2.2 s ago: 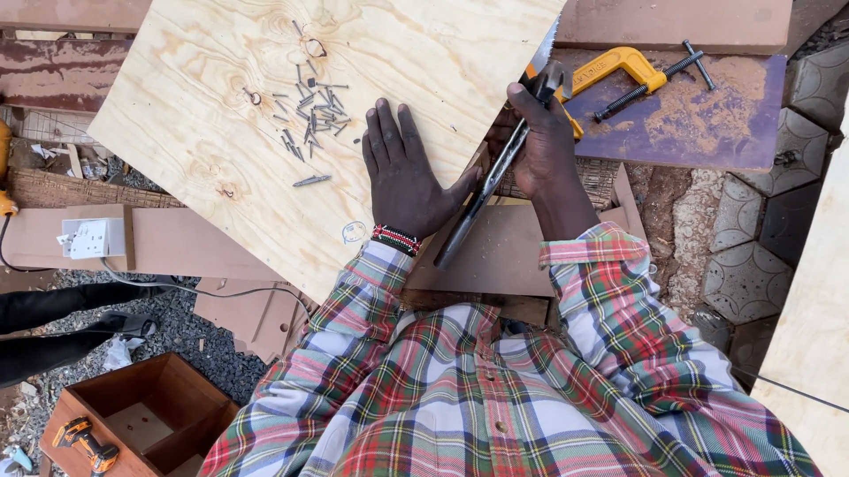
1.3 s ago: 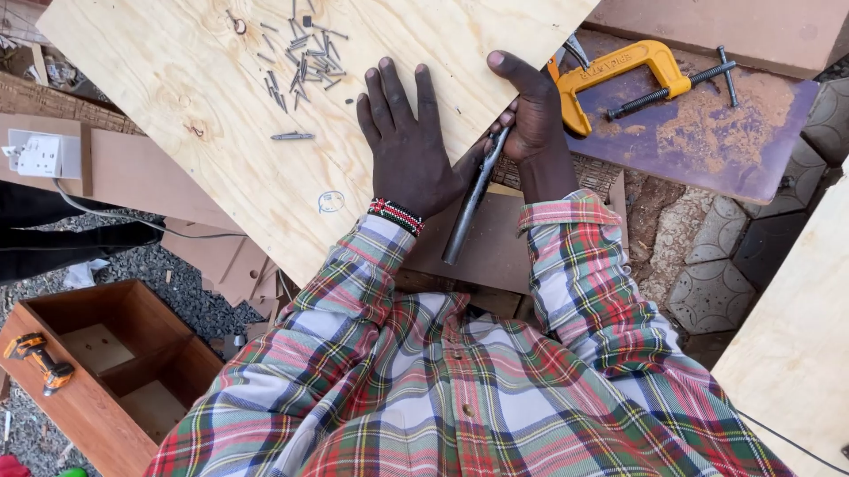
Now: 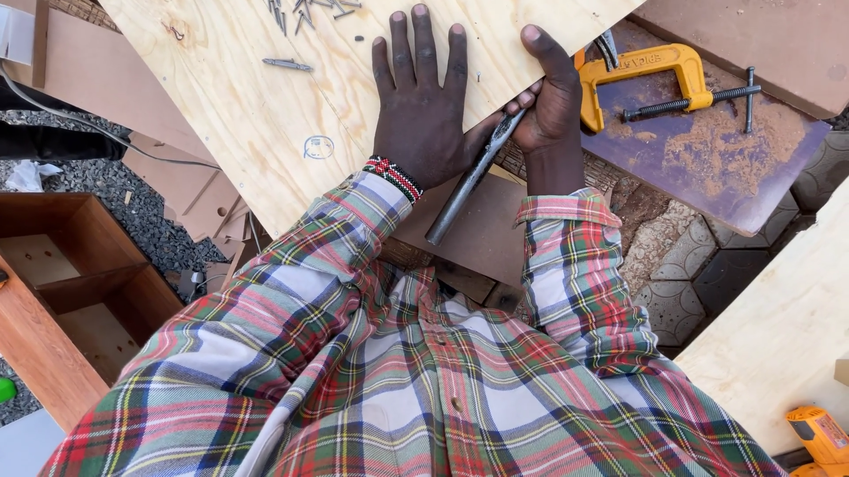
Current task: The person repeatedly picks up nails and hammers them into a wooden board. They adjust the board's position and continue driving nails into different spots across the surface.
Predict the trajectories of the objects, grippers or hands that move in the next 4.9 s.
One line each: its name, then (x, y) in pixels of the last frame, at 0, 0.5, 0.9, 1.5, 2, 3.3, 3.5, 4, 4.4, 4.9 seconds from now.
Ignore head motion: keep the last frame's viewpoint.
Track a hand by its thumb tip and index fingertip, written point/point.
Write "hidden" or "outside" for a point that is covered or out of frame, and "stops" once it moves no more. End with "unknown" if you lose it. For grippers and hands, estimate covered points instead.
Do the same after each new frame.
light plywood board: (332, 60) (333, 61) (315, 69) stops
steel claw hammer: (507, 130) (508, 125) (538, 132) (567, 65) (562, 65) (559, 65) (549, 127) (578, 135) (514, 149) (534, 146)
left hand: (511, 112)/(457, 23) (512, 112)/(458, 25) (512, 113)/(462, 28) (512, 115)/(462, 29) (516, 117)/(464, 33) (519, 118)/(470, 32) (521, 111)/(469, 30) (505, 130)/(468, 26) (509, 119)/(466, 24) (352, 28)/(339, 11)
right hand: (527, 36)/(534, 79) (526, 40)/(534, 81) (568, 47)/(563, 83) (508, 58)/(508, 24) (497, 55)/(490, 70) (498, 54)/(498, 60) (495, 98)/(512, 104) (570, 63)/(582, 91) (532, 64)/(528, 107) (541, 71)/(566, 86)

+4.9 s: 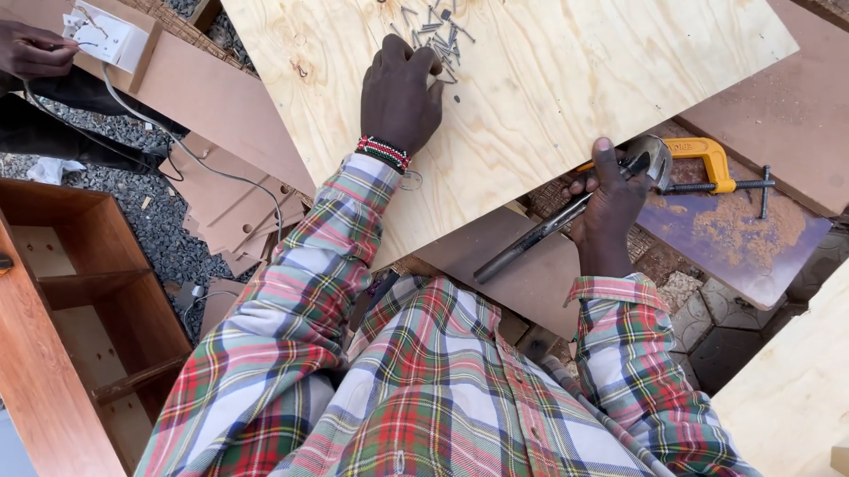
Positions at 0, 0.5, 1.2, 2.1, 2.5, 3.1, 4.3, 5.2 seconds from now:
steel claw hammer: (584, 201) (582, 208) (583, 206) (627, 271) (573, 236) (601, 220) (562, 234) (586, 227)
small steel nail: hidden hidden (519, 167) (520, 185) (516, 188) hidden hidden hidden
left hand: (440, 85)/(434, 70) (448, 79)/(441, 75) (517, 166)/(530, 164) (522, 184)/(528, 184) (522, 187)/(519, 190) (531, 219)/(529, 150) (515, 197)/(525, 117) (461, 118)/(450, 89)
right hand: (600, 141)/(616, 156) (600, 144)/(621, 156) (599, 143)/(627, 144) (604, 277)/(609, 276) (557, 250)/(576, 241) (583, 240)/(592, 232) (559, 245)/(582, 252) (569, 243)/(586, 243)

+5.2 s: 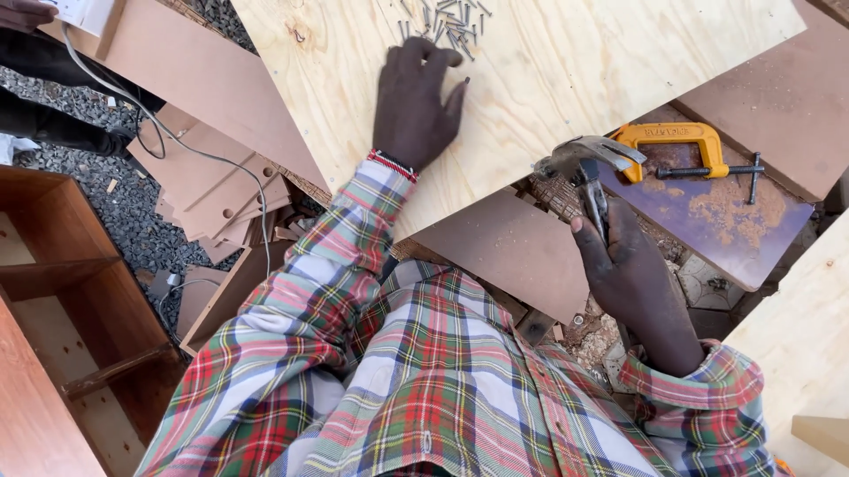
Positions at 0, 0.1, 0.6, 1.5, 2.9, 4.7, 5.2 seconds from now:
steel claw hammer: (594, 205) (593, 206) (597, 213) (573, 225) (506, 232) (548, 238) (546, 243)
left hand: (465, 92)/(456, 60) (439, 71)/(430, 51) (437, 55)/(432, 44) (450, 202)/(450, 203) (426, 196)/(454, 152) unknown
right hand: (578, 222)/(593, 222) (577, 222)/(592, 224) (577, 223)/(586, 233) (552, 234)/(569, 249) (500, 252)/(521, 246) (532, 253)/(554, 253) (533, 247)/(547, 255)

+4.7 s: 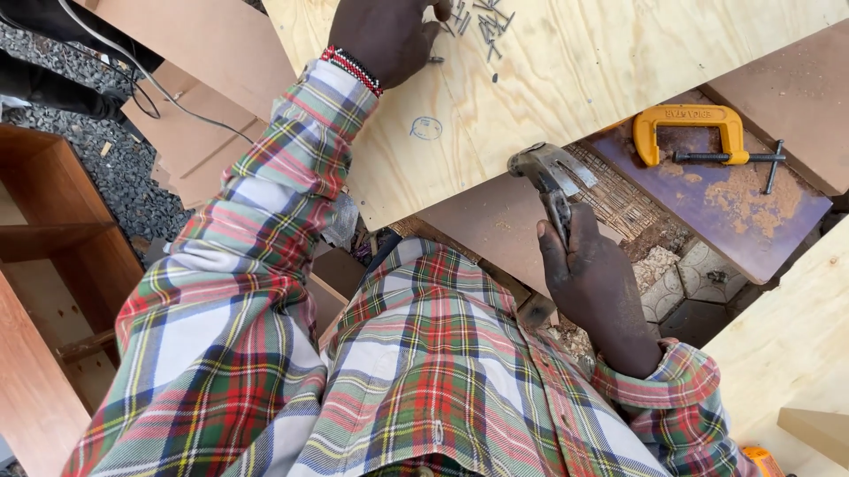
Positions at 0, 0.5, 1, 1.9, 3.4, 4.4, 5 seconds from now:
steel claw hammer: (560, 219) (557, 223) (559, 221) (561, 212) (468, 241) (473, 236) (472, 227)
right hand: (542, 232)/(564, 234) (544, 226)/(557, 236) (540, 236)/(559, 236) (542, 227)/(563, 234) (460, 260)/(479, 238) (463, 252)/(484, 232) (465, 246)/(492, 228)

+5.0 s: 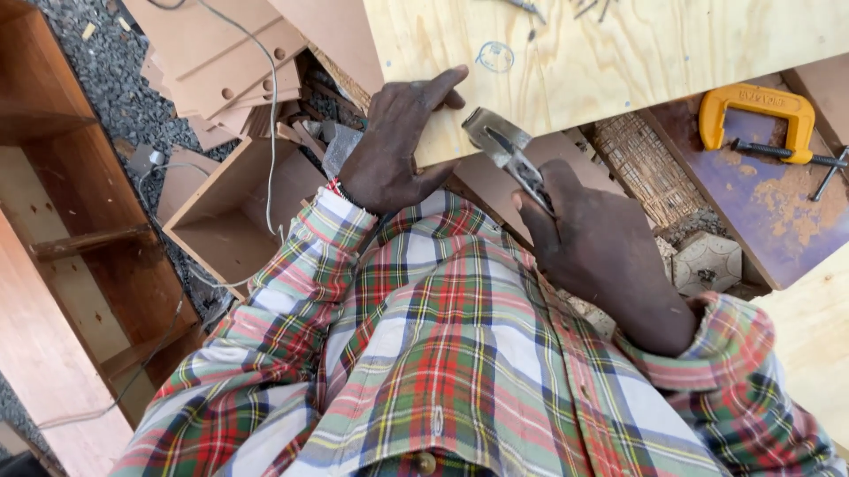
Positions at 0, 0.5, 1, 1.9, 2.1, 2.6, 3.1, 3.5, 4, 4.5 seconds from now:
steel claw hammer: (531, 183) (544, 190) (657, 228) (656, 280) (654, 275) (662, 250) (683, 203) (647, 175) (673, 166) (776, 154)
small steel nail: hidden hidden hidden hidden hidden (589, 89) (578, 107) (574, 109) (577, 107) (570, 118)
left hand: (461, 158)/(455, 74) (464, 157)/(466, 69) (499, 86)/(516, 36) outside (569, 37)/(582, 26) (589, 85)/(598, 84) (580, 108)/(585, 103) (578, 110)/(580, 106) (580, 113)/(581, 111) (563, 100)/(586, 101)
right hand: (521, 203)/(551, 188) (533, 203)/(557, 196) (635, 228)/(644, 251) (635, 277)/(630, 300) (633, 273)/(629, 297) (645, 248)/(639, 253) (655, 205)/(658, 222) (626, 185)/(642, 201) (643, 189)/(663, 194) (713, 181)/(713, 202)

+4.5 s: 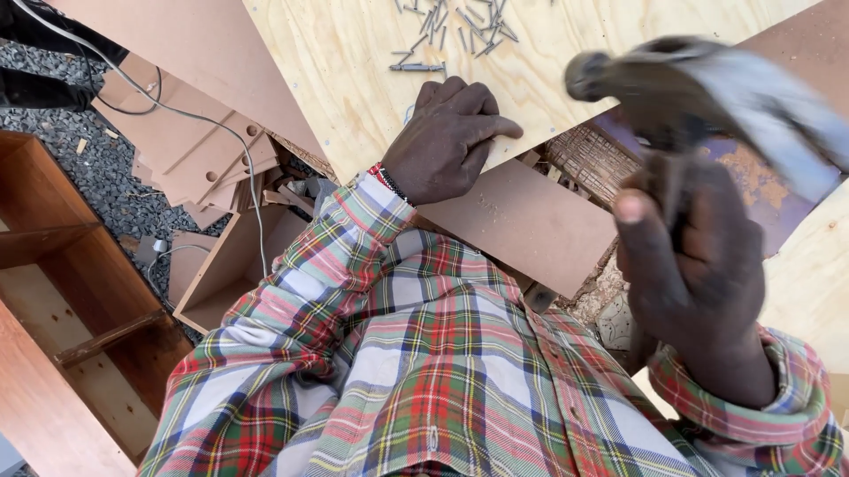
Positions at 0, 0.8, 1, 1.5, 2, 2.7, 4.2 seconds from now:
light plywood board: (484, 46) (484, 46) (484, 46) (484, 46) (484, 46) (484, 46) outside
steel claw hammer: (677, 166) (560, 185) (615, 164) (600, 186) (580, 210) (603, 228) (591, 246)
left hand: (495, 135)/(517, 132) (473, 131)/(520, 109) (471, 126)/(520, 107) (472, 122)/(524, 102) (507, 132)/(525, 99) (518, 132)/(524, 103) outside
right hand: (626, 200)/(638, 215) (550, 213)/(573, 199) (592, 187)/(618, 192) (574, 205)/(609, 209) (557, 225)/(576, 230) (573, 230)/(616, 205) (519, 122)/(533, 86)

